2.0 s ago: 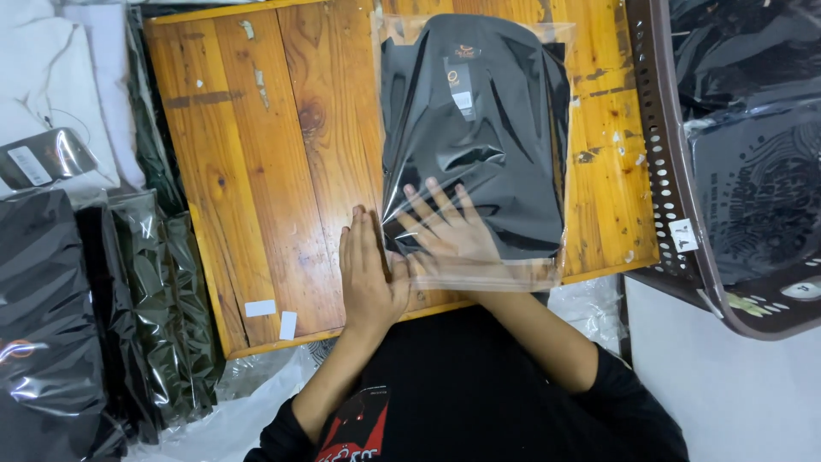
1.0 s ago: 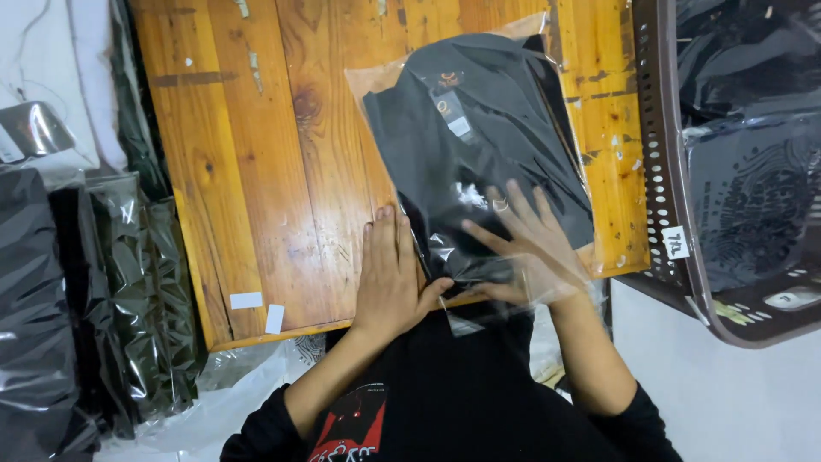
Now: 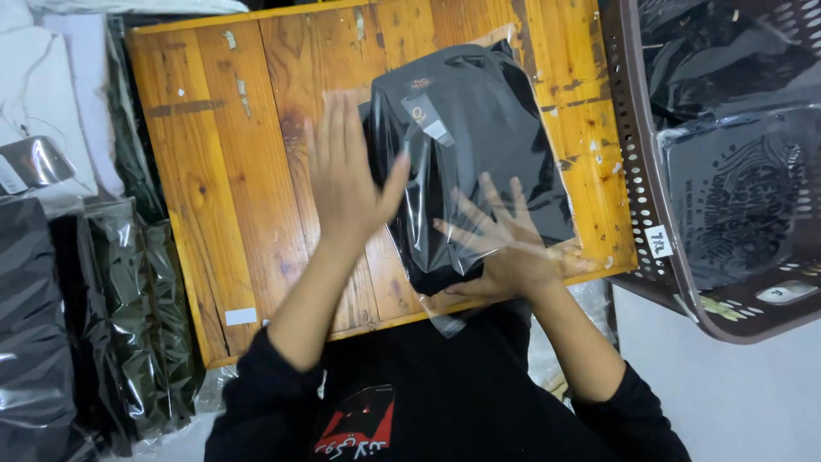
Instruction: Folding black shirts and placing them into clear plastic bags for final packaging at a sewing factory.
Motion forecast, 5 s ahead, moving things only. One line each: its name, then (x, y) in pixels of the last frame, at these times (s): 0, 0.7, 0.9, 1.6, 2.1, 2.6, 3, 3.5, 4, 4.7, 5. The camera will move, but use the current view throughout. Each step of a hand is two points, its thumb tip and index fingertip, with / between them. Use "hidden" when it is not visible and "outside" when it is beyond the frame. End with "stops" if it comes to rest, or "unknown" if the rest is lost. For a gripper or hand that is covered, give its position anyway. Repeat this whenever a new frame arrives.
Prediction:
black shirt in clear plastic bag: (464, 169) (470, 173) (471, 174) (451, 164) (451, 167) (450, 159) (451, 166) (443, 165) (456, 160) (456, 163) (465, 160)
left hand: (411, 155)/(356, 97) (390, 118)/(373, 76) (392, 120)/(371, 74) (449, 270)/(430, 199) (462, 236)/(453, 181) (466, 241)/(454, 184) (453, 139)/(429, 82) (450, 140)/(426, 85) (466, 252)/(440, 184) (382, 208)/(363, 191) (427, 203)/(415, 173)
right hand: (450, 296)/(429, 222) (451, 297)/(431, 236) (450, 290)/(430, 234) (611, 266)/(587, 266) (458, 182)/(457, 131) (464, 179)/(456, 136) (443, 107)/(445, 54) (440, 111)/(440, 65) (506, 199)/(519, 148) (453, 323)/(458, 262) (447, 318)/(476, 254)

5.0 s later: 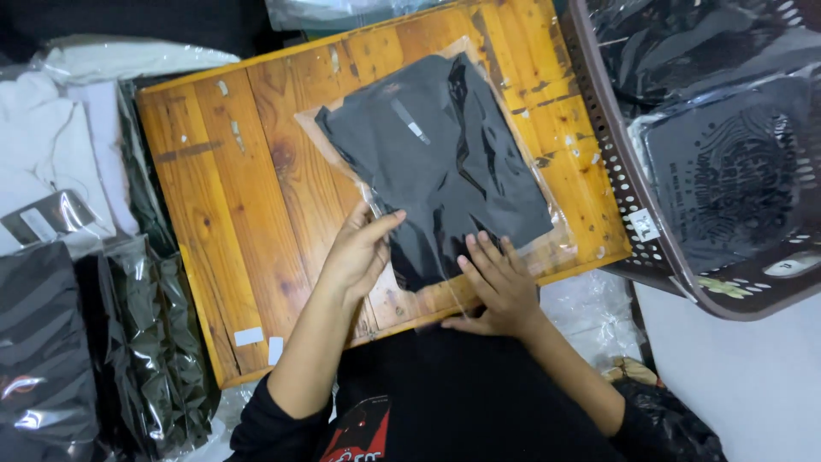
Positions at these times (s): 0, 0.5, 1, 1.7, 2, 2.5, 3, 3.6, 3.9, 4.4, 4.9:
black shirt in clear plastic bag: (436, 169) (392, 143) (403, 163) (395, 125) (393, 133) (405, 147) (406, 151) stops
left hand: (404, 213)/(393, 187) (420, 205)/(403, 117) (369, 209)/(330, 159) (387, 200)/(384, 158) (403, 306)/(405, 270) (399, 308)/(396, 271) (398, 307)/(397, 275) (395, 307)/(401, 279) (397, 305)/(396, 269) (397, 305)/(400, 275) (396, 306)/(401, 282)
right hand: (437, 322)/(456, 256) (464, 236)/(478, 215) (539, 232)/(601, 208) (469, 174)/(471, 136) (432, 291)/(424, 270) (408, 291)/(406, 278) (404, 295)/(402, 279) (403, 293)/(399, 276) (407, 293)/(397, 277) (412, 283)/(408, 275) (411, 277)/(405, 275)

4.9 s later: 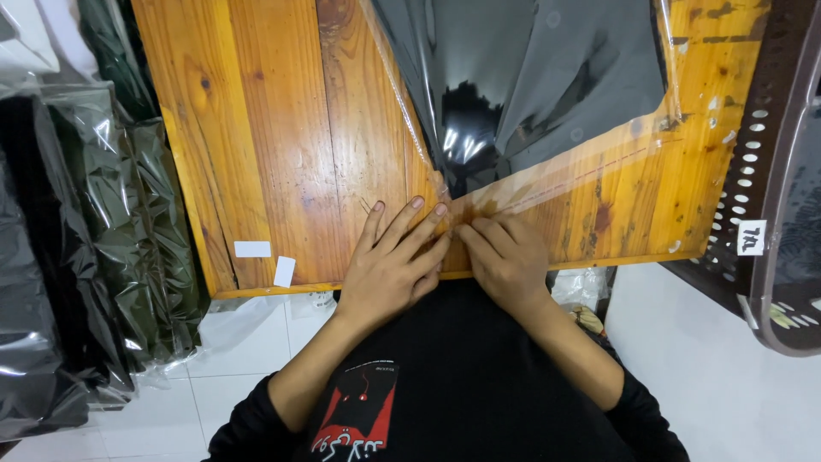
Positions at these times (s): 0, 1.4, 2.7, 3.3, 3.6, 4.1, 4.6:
black shirt in clear plastic bag: (517, 62) (515, 67) (476, 84) (477, 82) (477, 80) (476, 93) (473, 106)
left hand: (440, 259)/(455, 235) (440, 260)/(452, 221) (317, 211)/(313, 205) (351, 211)/(348, 207) (352, 202)/(345, 205) (359, 217)/(359, 225) (342, 227)/(343, 218)
right hand: (467, 229)/(460, 226) (464, 230)/(457, 228) (792, 267)/(798, 274) (577, 209)/(571, 208) (583, 208)/(579, 212) (582, 217)/(584, 204) (615, 213)/(603, 211)

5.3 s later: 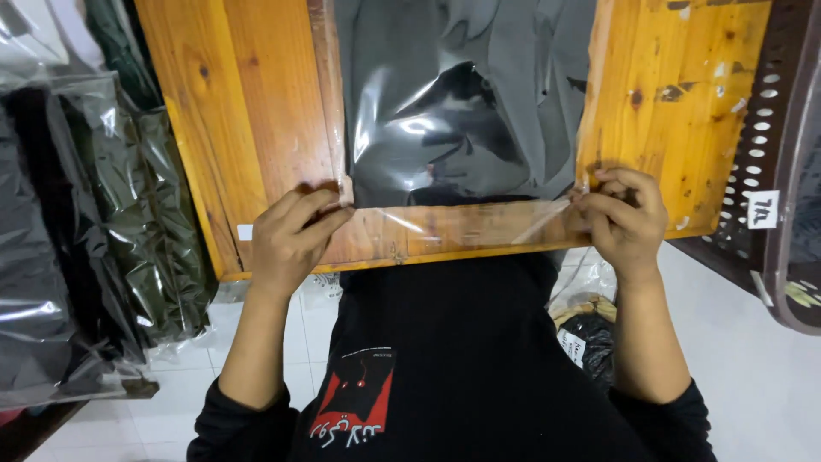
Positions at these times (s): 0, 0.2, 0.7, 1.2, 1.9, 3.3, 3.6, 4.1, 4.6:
left hand: (330, 208)/(353, 211) (342, 209)/(346, 212) (358, 218)/(353, 207) (345, 216)/(342, 237) (348, 204)/(348, 213) (348, 204)/(345, 207) (346, 203)/(343, 207) (348, 194)/(346, 201) (354, 194)/(342, 201)
right hand: (588, 187)/(578, 201) (581, 194)/(582, 196) (580, 196)/(586, 199) (576, 199)/(571, 212) (571, 199)/(573, 205) (586, 195)/(584, 199) (585, 194)/(583, 199) (581, 189)/(588, 198) (574, 192)/(602, 195)

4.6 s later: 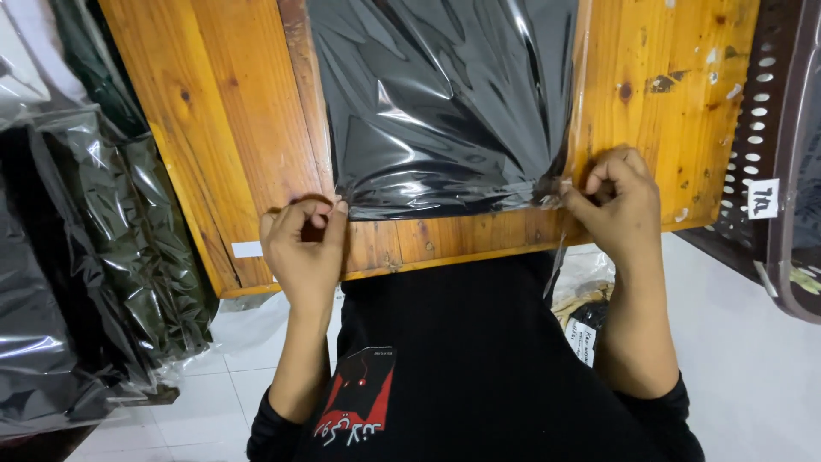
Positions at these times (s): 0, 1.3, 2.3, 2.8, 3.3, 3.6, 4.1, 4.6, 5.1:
black shirt in clear plastic bag: (446, 92) (443, 88) (390, 92) (438, 125) (443, 116) (430, 127) (433, 113) stops
left hand: (341, 207)/(330, 214) (305, 160)/(295, 109) (407, 281)/(438, 149) (401, 142)/(376, 74) (362, 113)/(345, 54) (415, 102)/outside (442, 107)/(424, 1) (443, 104)/outside (441, 113)/outside
right hand: (566, 190)/(594, 191) (669, 141)/(612, 103) (530, 248)/(514, 155) (550, 157)/(616, 107) (483, 165)/(511, 105) (473, 152)/(513, 64) (429, 147)/(452, 61) (430, 145)/(449, 62) (460, 135)/(516, 30)

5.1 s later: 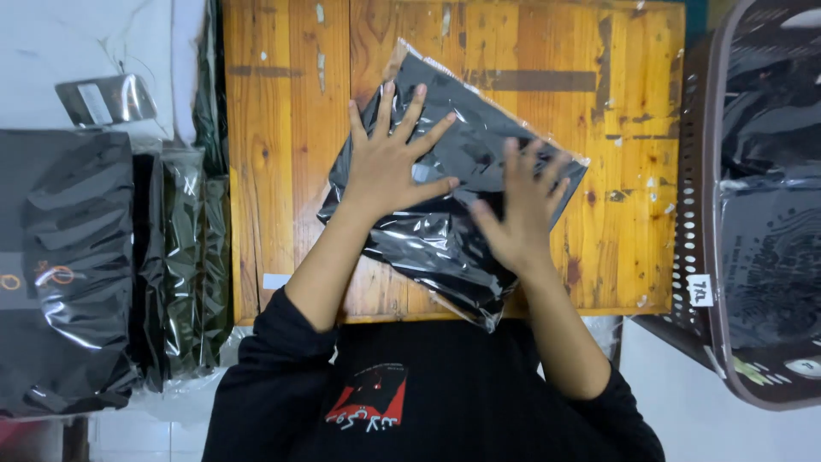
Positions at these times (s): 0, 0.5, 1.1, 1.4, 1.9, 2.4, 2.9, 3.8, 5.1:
black shirt in clear plastic bag: (453, 184) (453, 186) (453, 188) (451, 190) (458, 184) (459, 182) (452, 174) (446, 179) (410, 227)
left hand: (460, 185)/(455, 112) (469, 137)/(471, 86) (461, 118)/(444, 53) (459, 118)/(431, 66) (384, 195)/(386, 145) (385, 196)/(385, 152) (430, 234)/(437, 190) (378, 233)/(319, 176) (319, 224)/(320, 204)
right hand: (473, 201)/(516, 140) (455, 167)/(472, 119) (491, 165)/(523, 114) (516, 177)/(547, 141) (449, 258)/(455, 204) (440, 256)/(448, 204) (434, 290)/(419, 261) (461, 279)/(457, 243) (508, 231)/(539, 181)

